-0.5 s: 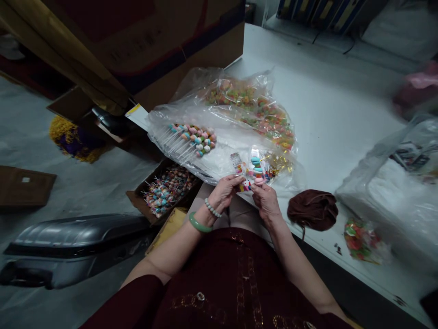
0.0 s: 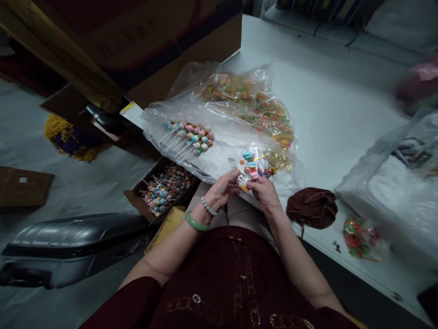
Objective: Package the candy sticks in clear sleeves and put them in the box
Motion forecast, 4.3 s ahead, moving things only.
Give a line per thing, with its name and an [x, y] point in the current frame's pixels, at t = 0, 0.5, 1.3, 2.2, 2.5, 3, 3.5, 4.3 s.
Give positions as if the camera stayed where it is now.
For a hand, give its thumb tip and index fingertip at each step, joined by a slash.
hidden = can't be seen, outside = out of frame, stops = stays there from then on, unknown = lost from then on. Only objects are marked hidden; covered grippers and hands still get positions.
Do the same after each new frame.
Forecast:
blue and pink candy stick: [251, 166] [260, 168] [247, 176] [244, 184] [244, 186] [245, 181] [241, 182] [240, 176]
clear printed sleeve: [240, 174] [234, 169] [230, 165] [233, 169] [234, 169] [233, 170] [233, 169] [231, 163]
left hand: [245, 172]/[243, 176] [230, 164]/[230, 167] [225, 161]/[225, 162] [235, 166]/[235, 166] [240, 169]/[241, 174] [241, 171]/[241, 177] [240, 173]/[240, 178] [244, 171]/[244, 174]
right hand: [246, 182]/[250, 184] [259, 181]/[257, 184] [258, 193]/[253, 188] [250, 199]/[246, 203] [250, 199]/[247, 204] [252, 196]/[251, 197] [244, 194]/[245, 199] [248, 192]/[244, 191]

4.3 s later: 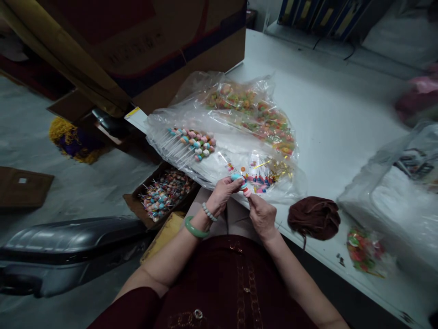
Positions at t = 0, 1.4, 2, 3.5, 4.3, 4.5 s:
blue and pink candy stick: [241, 184] [242, 185] [241, 180] [233, 181] [230, 176] [229, 174]
left hand: [245, 179]/[245, 182] [238, 168]/[248, 179] [237, 168]/[233, 171] [227, 162]/[230, 169] [233, 169]/[235, 171] [232, 168]/[237, 173]
right hand: [248, 200]/[244, 199] [245, 195]/[246, 198] [250, 193]/[246, 194] [242, 193]/[244, 195] [245, 195]/[241, 196] [240, 192]/[239, 196]

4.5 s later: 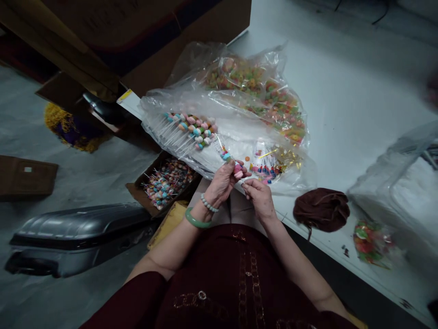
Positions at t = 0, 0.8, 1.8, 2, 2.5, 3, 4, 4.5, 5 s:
blue and pink candy stick: [233, 165] [231, 166] [233, 167] [230, 168] [235, 169] [239, 167] stops
clear printed sleeve: [231, 162] [229, 162] [231, 165] [228, 166] [233, 168] [238, 166] stops
left hand: [236, 159]/[242, 165] [233, 156]/[242, 164] [234, 161]/[236, 163] [230, 158]/[229, 157] [238, 161]/[234, 163] [242, 164]/[243, 167] [248, 176]/[242, 181] [250, 176]/[245, 179] [254, 177]/[248, 181]
right hand: [244, 185]/[243, 188] [241, 185]/[242, 187] [244, 182]/[244, 184] [244, 184]/[243, 187] [249, 176]/[247, 182] [249, 178]/[250, 187] [253, 176]/[252, 185] [253, 174]/[251, 181] [255, 172]/[255, 182]

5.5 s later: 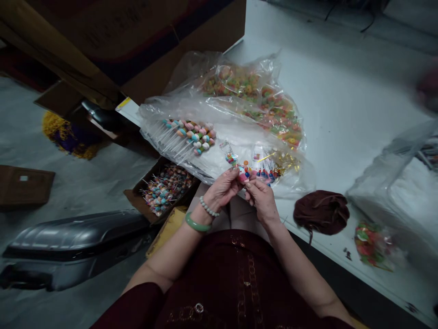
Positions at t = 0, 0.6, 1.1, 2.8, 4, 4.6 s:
blue and pink candy stick: [239, 170] [238, 169] [237, 165] [230, 166] [234, 165] [228, 168]
clear printed sleeve: [237, 168] [237, 167] [235, 163] [229, 165] [234, 164] [227, 167]
left hand: [243, 167]/[245, 170] [244, 172]/[244, 180] [245, 177]/[244, 176] [242, 177]/[239, 185] [244, 182]/[250, 181] [243, 173]/[244, 176]
right hand: [247, 182]/[245, 188] [245, 187]/[247, 192] [249, 188]/[246, 188] [244, 185]/[246, 185] [240, 188]/[244, 192] [241, 181]/[239, 185]

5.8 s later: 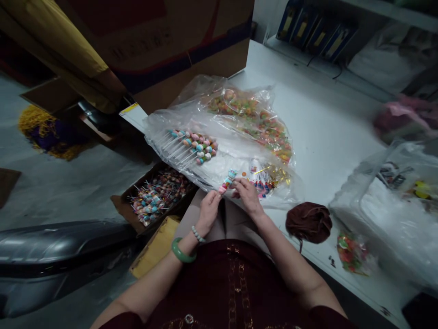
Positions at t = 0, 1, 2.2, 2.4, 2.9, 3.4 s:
blue and pink candy stick: [228, 182] [234, 191] [223, 179] [230, 178] [233, 179] [239, 188]
clear printed sleeve: [229, 181] [234, 190] [224, 178] [230, 177] [234, 178] [240, 188]
left hand: [223, 193]/[219, 202] [226, 202]/[225, 207] [222, 188]/[220, 196] [226, 186]/[223, 194] [231, 191]/[227, 197] [232, 196]/[230, 204]
right hand: [236, 182]/[234, 184] [242, 182]/[244, 184] [259, 169]/[258, 172] [255, 174]/[254, 175] [232, 192]/[229, 195] [227, 203]/[228, 191]

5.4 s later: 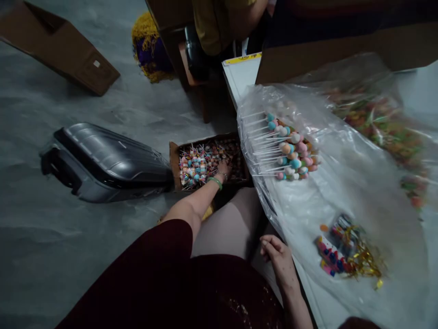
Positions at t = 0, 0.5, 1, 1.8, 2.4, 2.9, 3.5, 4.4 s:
white, pink and green candy stick: hidden hidden hidden hidden [319, 239] [311, 251] [305, 259] [364, 306]
right hand: [261, 240]/[259, 242] [257, 227]/[256, 227] [257, 237]/[256, 240] [272, 270]/[270, 270] [306, 255]/[301, 250] [306, 274]/[300, 270] [302, 277]/[296, 276] [360, 322]/[353, 319]

